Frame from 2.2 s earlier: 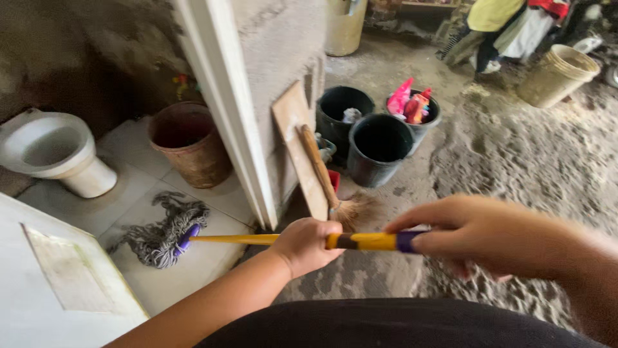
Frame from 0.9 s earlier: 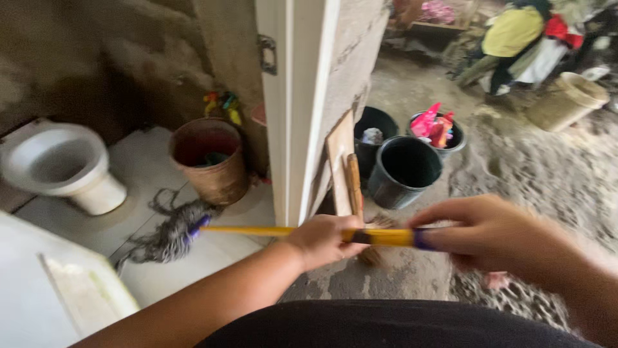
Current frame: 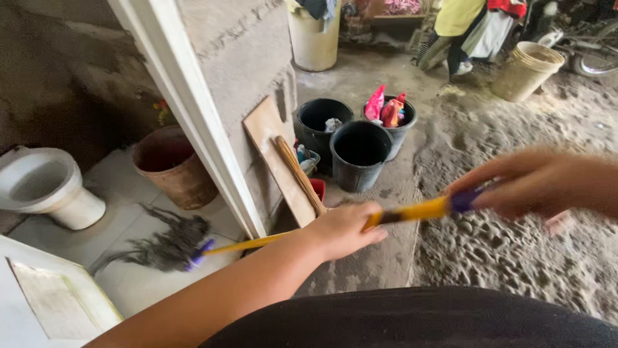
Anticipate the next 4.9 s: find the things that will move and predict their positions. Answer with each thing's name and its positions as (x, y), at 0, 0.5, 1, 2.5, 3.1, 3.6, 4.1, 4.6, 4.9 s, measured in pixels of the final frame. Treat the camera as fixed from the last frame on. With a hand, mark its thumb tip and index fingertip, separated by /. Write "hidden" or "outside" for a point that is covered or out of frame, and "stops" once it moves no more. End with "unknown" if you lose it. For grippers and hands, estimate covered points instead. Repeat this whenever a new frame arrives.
yellow-handled string mop: (251, 244) (240, 265) (255, 285) (309, 239) (243, 229) (280, 241) (225, 219) (211, 234) (243, 278)
left hand: (383, 235)/(372, 231) (310, 248)/(305, 250) (357, 250)/(340, 256) (463, 244)/(447, 234) (312, 241)/(306, 235) (364, 270)/(363, 265) (300, 260)/(303, 255) (277, 278)/(275, 269) (354, 305)/(331, 316)
right hand: (477, 204)/(458, 195) (389, 214)/(387, 222) (455, 213)/(454, 214) (544, 230)/(523, 207) (337, 244)/(329, 242) (413, 292)/(406, 271) (327, 288)/(323, 267) (289, 304)/(288, 282) outside/(376, 330)

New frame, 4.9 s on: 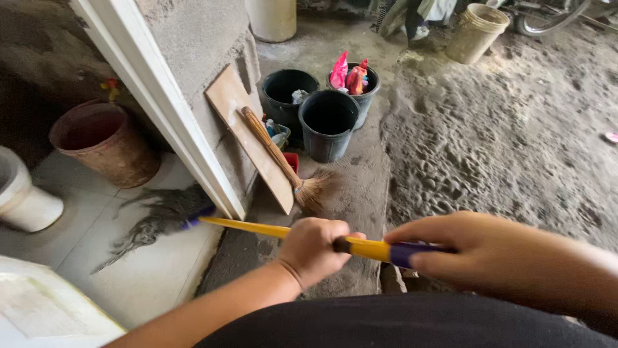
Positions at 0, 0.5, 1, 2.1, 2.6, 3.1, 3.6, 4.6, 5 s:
yellow-handled string mop: (246, 226) (209, 186) (272, 218) (237, 210) (187, 180) (229, 203) (216, 204) (192, 195) (175, 190)
left hand: (358, 241)/(337, 256) (270, 212)/(266, 207) (367, 247)/(348, 247) (331, 224)/(314, 237) (240, 225)/(235, 215) (331, 216)/(317, 228) (276, 239)/(269, 236) (268, 202)/(260, 198) (273, 206)/(267, 204)
right hand: (404, 266)/(385, 251) (287, 214)/(286, 220) (427, 261)/(402, 243) (375, 259)/(346, 234) (247, 233)/(238, 220) (388, 223)/(383, 203) (308, 250)/(297, 242) (287, 184)/(292, 188) (290, 186)/(296, 188)

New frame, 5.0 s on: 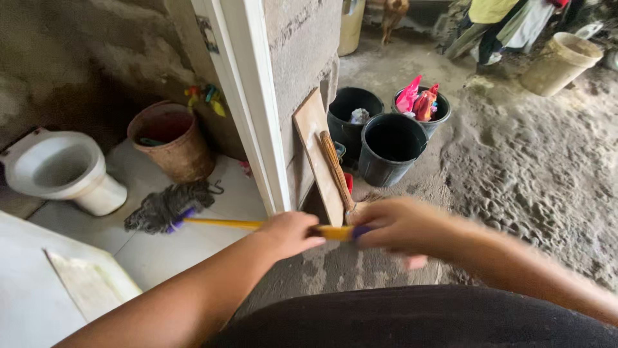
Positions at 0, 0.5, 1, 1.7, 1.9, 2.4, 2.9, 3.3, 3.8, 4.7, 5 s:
yellow-handled string mop: (227, 223) (194, 190) (181, 187) (279, 229) (247, 226) (279, 231) (359, 229) (233, 204) (163, 187) (322, 217) (275, 211)
left hand: (321, 247)/(313, 241) (288, 194)/(276, 200) (249, 207)/(244, 205) (361, 203)/(345, 204) (318, 231)/(294, 204) (365, 243)/(346, 207) (457, 209)/(443, 215) (321, 220)/(305, 202) (212, 233)/(205, 233) (408, 220)/(400, 231) (322, 231)/(318, 231)
right hand: (358, 246)/(359, 243) (298, 178)/(306, 180) (265, 213)/(262, 211) (434, 178)/(425, 172) (351, 198)/(347, 195) (408, 240)/(379, 225) (557, 206)/(511, 194) (335, 218)/(326, 207) (208, 188)/(214, 194) (521, 209)/(526, 233) (364, 241)/(372, 247)

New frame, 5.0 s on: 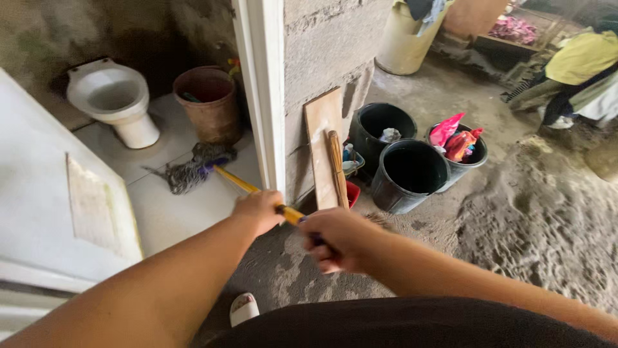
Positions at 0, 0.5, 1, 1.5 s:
yellow-handled string mop: (238, 181) (287, 224) (257, 219) (184, 161)
left hand: (284, 215)/(280, 215) (419, 248)/(391, 245) (355, 221)/(346, 224) (247, 238)/(233, 217)
right hand: (300, 226)/(306, 234) (509, 251)/(500, 244) (429, 209)/(428, 204) (255, 151)/(254, 149)

